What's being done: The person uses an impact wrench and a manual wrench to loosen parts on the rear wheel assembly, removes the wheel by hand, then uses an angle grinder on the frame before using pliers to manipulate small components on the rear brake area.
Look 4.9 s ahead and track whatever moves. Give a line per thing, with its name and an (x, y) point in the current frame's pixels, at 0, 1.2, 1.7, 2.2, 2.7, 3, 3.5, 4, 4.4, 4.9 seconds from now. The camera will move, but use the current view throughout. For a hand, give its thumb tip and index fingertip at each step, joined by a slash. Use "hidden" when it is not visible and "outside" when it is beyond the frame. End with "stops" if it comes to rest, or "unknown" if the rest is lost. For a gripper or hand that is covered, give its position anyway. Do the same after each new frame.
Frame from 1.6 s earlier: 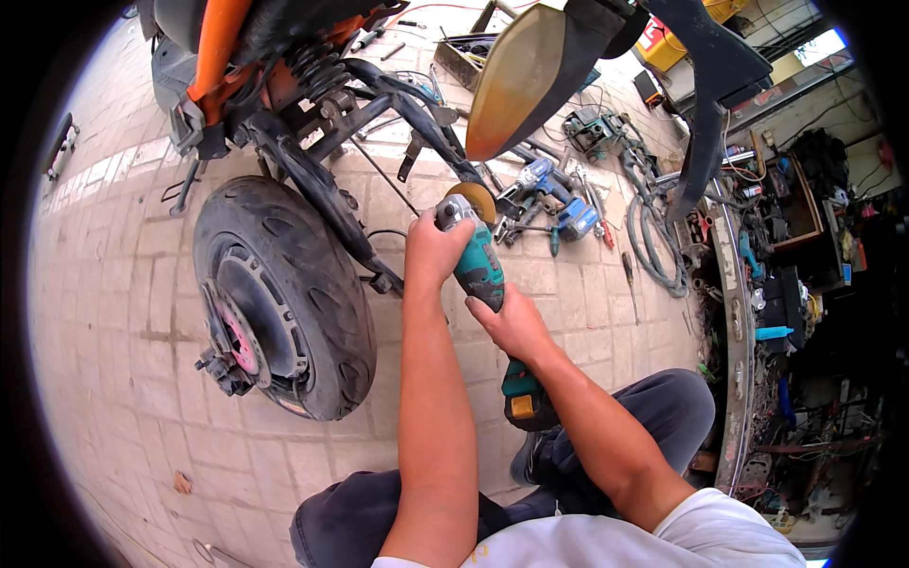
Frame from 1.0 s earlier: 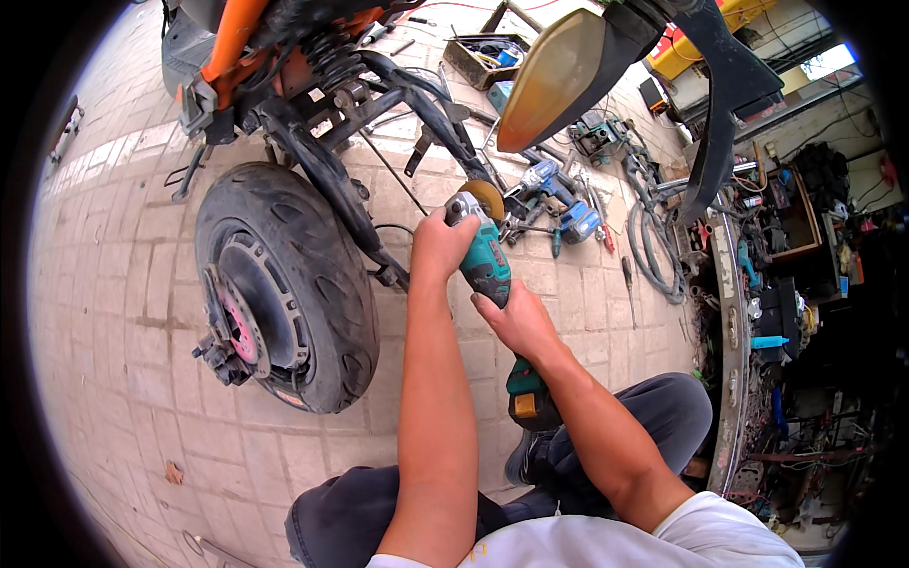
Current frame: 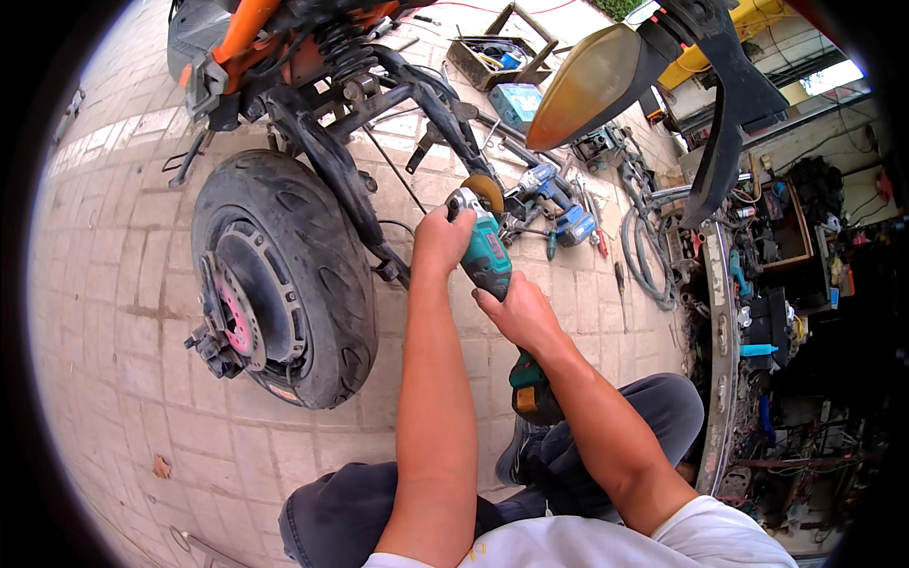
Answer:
teal cordless angle grinder: (497, 290) (495, 289) (495, 290) (497, 294) (523, 312) (658, 245) (672, 354) (660, 392) (664, 388) (693, 389)
left hand: (467, 213)/(458, 219) (465, 212)/(458, 220) (465, 212)/(457, 218) (469, 215)/(458, 223) (439, 197)/(444, 218) (438, 199)/(443, 218) (440, 195)/(439, 212) (513, 272)/(496, 263) (545, 272)/(528, 262) (754, 293)/(743, 286)
right hand: (482, 295)/(508, 292) (480, 294)/(508, 291) (479, 294)/(507, 292) (481, 297)/(508, 295) (503, 331)/(518, 313) (624, 238)/(630, 241) (649, 358)/(656, 356) (649, 390)/(652, 400) (655, 386)/(661, 395) (699, 338)/(709, 344)

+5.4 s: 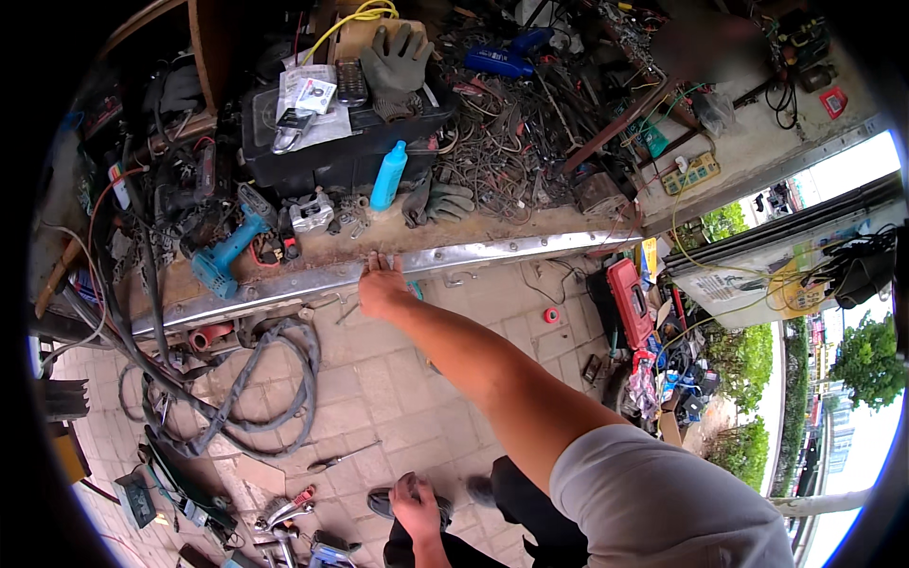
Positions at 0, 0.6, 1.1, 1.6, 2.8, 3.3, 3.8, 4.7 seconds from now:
left hand: (423, 483)/(415, 478) (416, 239)/(407, 225) (425, 124)/(426, 113) (429, 126)/(427, 120) (429, 128)/(426, 124) (427, 127)/(425, 122) (431, 125)/(430, 121) (432, 124)/(430, 114)
right hand: (367, 296)/(369, 262) (496, 230)/(497, 221) (523, 173)/(531, 171) (539, 197)/(539, 201) (542, 186)/(543, 190) (524, 188)/(525, 191) (522, 183)/(523, 189) (554, 210)/(555, 212)

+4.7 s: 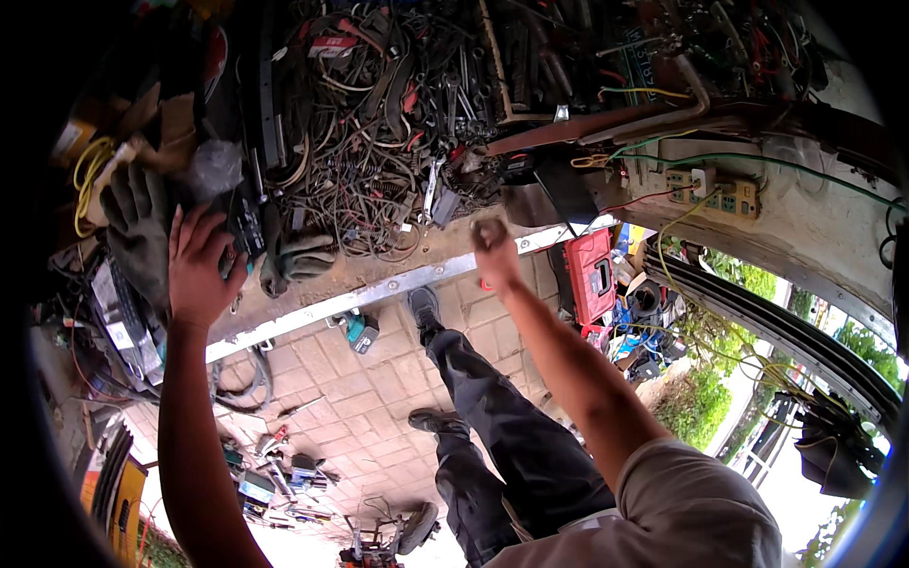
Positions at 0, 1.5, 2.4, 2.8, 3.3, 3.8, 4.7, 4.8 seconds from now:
left hand: (237, 245)/(227, 240) (235, 241)/(227, 234) (239, 248)/(228, 241) (236, 253)/(225, 247) (238, 249)/(228, 242) (240, 244)/(231, 238) (350, 526)/(348, 507) (354, 532)/(354, 515)
right hand: (477, 227)/(482, 224) (480, 180)/(483, 178) (476, 186)/(481, 180) (467, 178)/(471, 178) (469, 186)/(474, 180) (479, 168)/(482, 161) (367, 540)/(356, 528) outside

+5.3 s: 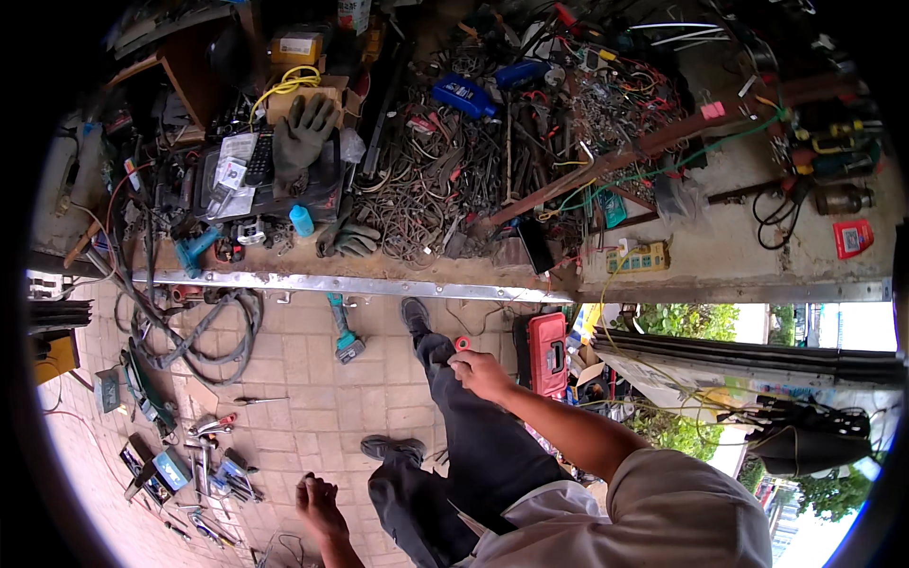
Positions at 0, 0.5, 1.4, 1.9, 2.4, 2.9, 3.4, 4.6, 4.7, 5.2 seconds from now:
left hand: (308, 478)/(312, 476) (423, 384)/(417, 382) (419, 422)/(419, 418) outside outside unknown
right hand: (453, 365)/(452, 364) (575, 243)/(580, 247) (578, 317)/(584, 325) outside outside outside outside outside outside outside

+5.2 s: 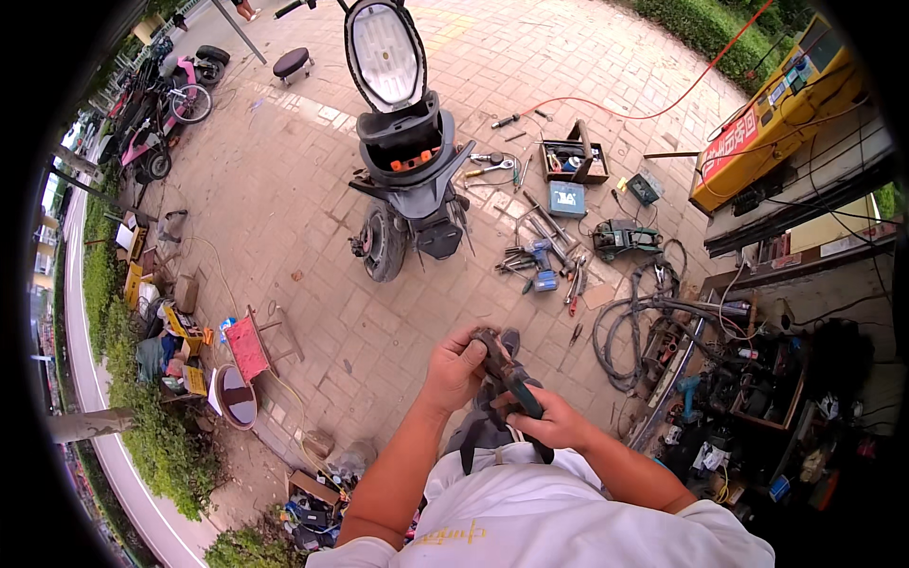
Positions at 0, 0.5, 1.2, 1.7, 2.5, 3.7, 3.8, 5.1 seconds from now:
green-handled pliers: (510, 379) (460, 333) (361, 302) (378, 308) (388, 318) (458, 253) (459, 254) (466, 249)
small metal nut: (480, 334) (424, 293) (343, 271) hidden hidden hidden hidden hidden
left hand: (477, 344)/(495, 328) (419, 294)/(436, 283) (335, 269)/(357, 267) (358, 286)/(374, 281) (370, 292)/(381, 291) (463, 255)/(464, 254) (464, 256)/(465, 255) (473, 254)/(473, 253)
right hand: (511, 421)/(497, 405) (474, 366)/(456, 352) (367, 331)/(365, 322) (386, 340)/(382, 327) (392, 346)/(391, 346) (459, 266)/(460, 271) (459, 267)/(461, 271) (465, 263)/(468, 270)

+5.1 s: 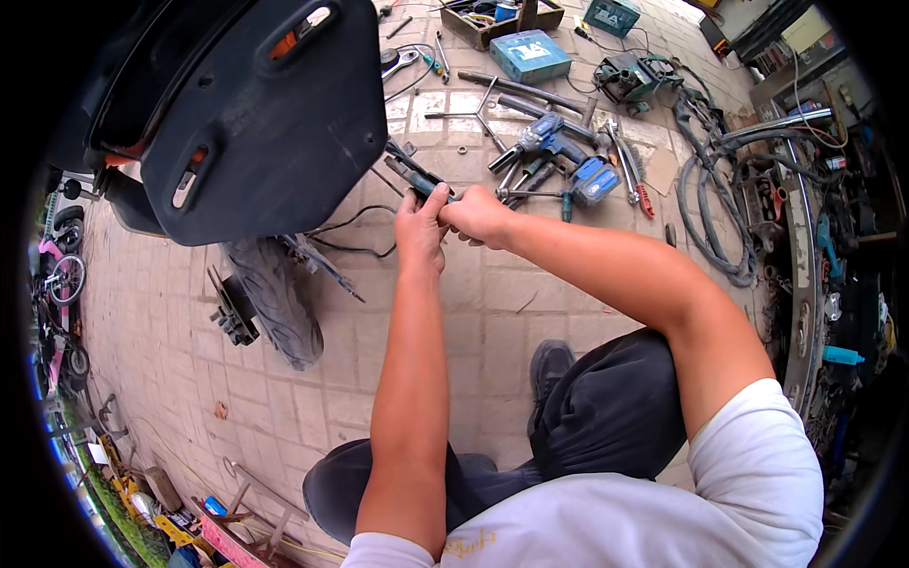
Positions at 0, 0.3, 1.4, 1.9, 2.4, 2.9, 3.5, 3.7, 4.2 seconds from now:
green-handled pliers: (422, 183) (420, 183) (422, 184) (421, 180) (416, 179) (417, 198) (329, 328) (320, 338) (283, 329)
small metal nut: hidden hidden hidden hidden hidden hidden (278, 303) (272, 314) (239, 308)
left hand: (443, 184)/(441, 184) (441, 185)/(439, 184) (442, 184)/(440, 184) (441, 183)/(438, 182) (428, 187)/(429, 187) (439, 214)/(446, 228) (226, 352)/(232, 352) (213, 331)/(215, 327) (213, 284)/(212, 272)
right hand: (437, 215)/(453, 226) (434, 215)/(451, 227) (436, 215)/(452, 227) (434, 213)/(449, 225) (426, 214)/(439, 226) (431, 224)/(435, 232) (361, 369)/(364, 355) (352, 381)/(355, 364) (314, 367)/(322, 361)

